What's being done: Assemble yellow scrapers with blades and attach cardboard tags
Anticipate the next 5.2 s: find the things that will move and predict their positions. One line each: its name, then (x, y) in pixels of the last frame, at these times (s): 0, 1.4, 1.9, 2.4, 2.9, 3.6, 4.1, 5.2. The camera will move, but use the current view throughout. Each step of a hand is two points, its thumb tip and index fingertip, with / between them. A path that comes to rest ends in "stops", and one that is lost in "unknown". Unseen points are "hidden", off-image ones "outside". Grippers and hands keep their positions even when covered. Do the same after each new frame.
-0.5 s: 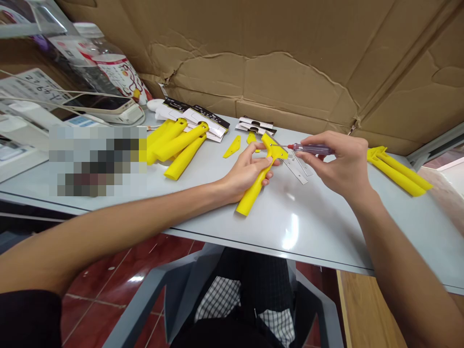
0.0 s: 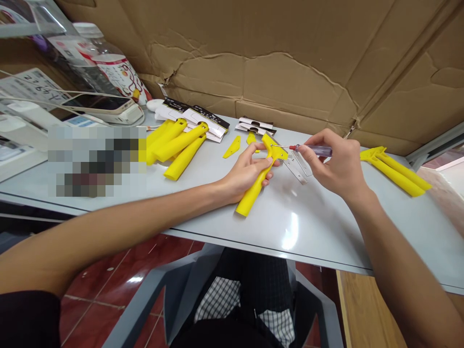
right hand: (297, 148)/(307, 151) (307, 141)/(317, 157) (302, 145)/(308, 153) (305, 154)/(311, 148) (306, 143)/(314, 155) (305, 144)/(312, 151) (320, 135)/(314, 149) (307, 151)/(303, 150)

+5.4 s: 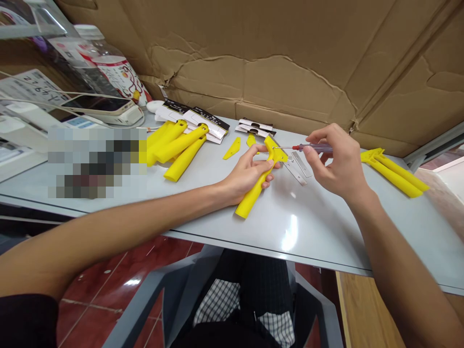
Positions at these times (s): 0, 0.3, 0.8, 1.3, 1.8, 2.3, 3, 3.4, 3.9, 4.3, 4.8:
right hand: (306, 148)/(307, 148) (306, 146)/(306, 151) (305, 150)/(303, 148) (305, 145)/(309, 153) (306, 156)/(313, 151) (302, 149)/(314, 156) (299, 156)/(308, 145) (300, 147)/(314, 155) (301, 154)/(311, 152) (298, 152)/(313, 155) (300, 146)/(316, 160)

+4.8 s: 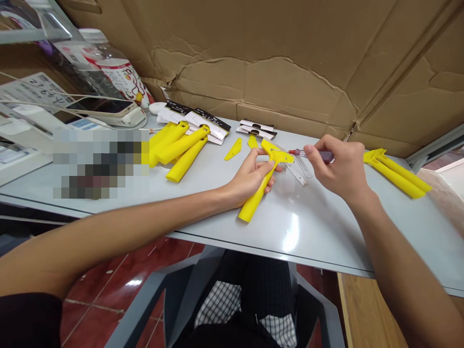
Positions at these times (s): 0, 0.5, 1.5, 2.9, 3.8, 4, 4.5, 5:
small purple-handled screwdriver: (305, 153) (305, 150) (292, 164) (307, 155) stops
left hand: (276, 162)/(272, 156) (276, 163)/(272, 157) (278, 165)/(282, 168) (280, 164)/(280, 161) (280, 165)/(279, 164) (278, 164)/(278, 162) stops
right hand: (302, 146)/(318, 160) (303, 150)/(313, 153) (288, 165)/(288, 166) (304, 159)/(297, 159) (304, 155)/(299, 156) (301, 156)/(300, 157) (303, 154)/(307, 154) (306, 155)/(313, 152)

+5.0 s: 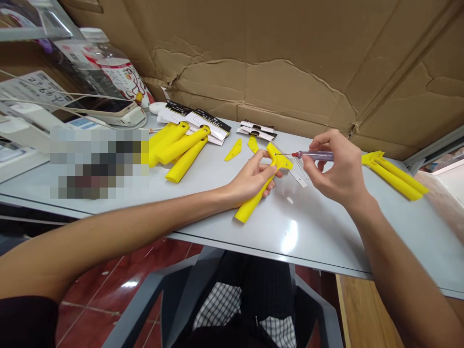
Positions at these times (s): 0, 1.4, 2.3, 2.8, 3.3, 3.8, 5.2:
small purple-handled screwdriver: (306, 155) (306, 154) (306, 155) (306, 155) (307, 155) (306, 156) (298, 168)
right hand: (306, 157)/(313, 154) (303, 155)/(305, 153) (302, 157)/(304, 154) (301, 154)/(306, 153) (304, 155)/(303, 157) (301, 155)/(302, 161) (298, 174)/(286, 169)

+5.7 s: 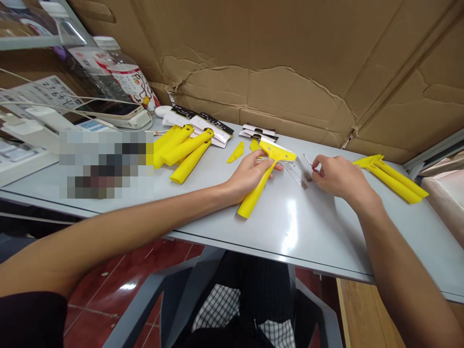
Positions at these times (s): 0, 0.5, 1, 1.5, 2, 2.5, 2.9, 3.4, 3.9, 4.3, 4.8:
yellow scraper: (263, 178) (266, 174) (274, 172) (282, 168) (282, 168) (282, 168) (286, 165) (312, 142) (350, 131) (338, 135) (344, 132)
small purple-handled screwdriver: (314, 169) (314, 170) (316, 181) stops
black and white cardboard tag: (260, 132) (260, 132) (260, 132) (260, 132) (259, 131) (264, 125) (264, 111) (281, 140) (285, 159) (283, 154) (286, 153)
left hand: (275, 160)/(274, 160) (276, 154)/(274, 154) (279, 154)/(274, 152) (249, 127)/(251, 117) (256, 130)/(251, 123) (256, 129)/(253, 117) (258, 123)/(252, 121) (269, 157)/(268, 156) (269, 169)/(267, 169) (273, 163)/(269, 163) (273, 163)/(270, 162)
right hand: (317, 173)/(314, 170) (313, 167)/(317, 164) (266, 183)/(268, 179) (275, 174)/(277, 177) (275, 174)/(277, 177) (275, 174)/(277, 179) (279, 170)/(280, 174) (303, 145)/(305, 152) (334, 126)/(338, 139) (324, 132)/(326, 141) (323, 132)/(326, 140)

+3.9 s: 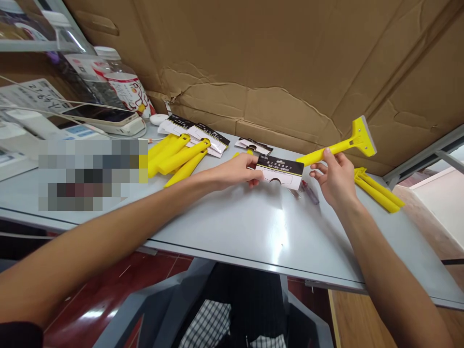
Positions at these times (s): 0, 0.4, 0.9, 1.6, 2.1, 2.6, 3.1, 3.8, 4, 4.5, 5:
yellow scraper: (337, 148) (326, 151) (332, 149) (303, 163) (302, 157) (301, 155) (302, 156) (297, 182) (285, 196) (282, 192) (276, 207)
black and white cardboard tag: (280, 171) (278, 166) (281, 166) (280, 181) (280, 173) (281, 173) (292, 161) (312, 153) (293, 167) (273, 160) (263, 178)
left hand: (264, 180)/(262, 180) (268, 175)/(264, 175) (269, 175)/(266, 174) (281, 184)/(276, 171) (282, 182)/(271, 162) (281, 184)/(278, 173) (283, 182)/(280, 171) (275, 229)/(286, 211) (280, 179)/(283, 181) (270, 161)/(267, 163) (258, 178)/(259, 171)
right hand: (323, 143)/(326, 153) (314, 148)/(316, 155) (314, 148)/(316, 154) (287, 165)/(288, 170) (282, 178)/(290, 164) (286, 172)/(294, 158) (299, 162)/(305, 155) (317, 152)/(325, 149) (299, 162)/(304, 158) (274, 184)/(287, 158) (273, 203)/(264, 187)

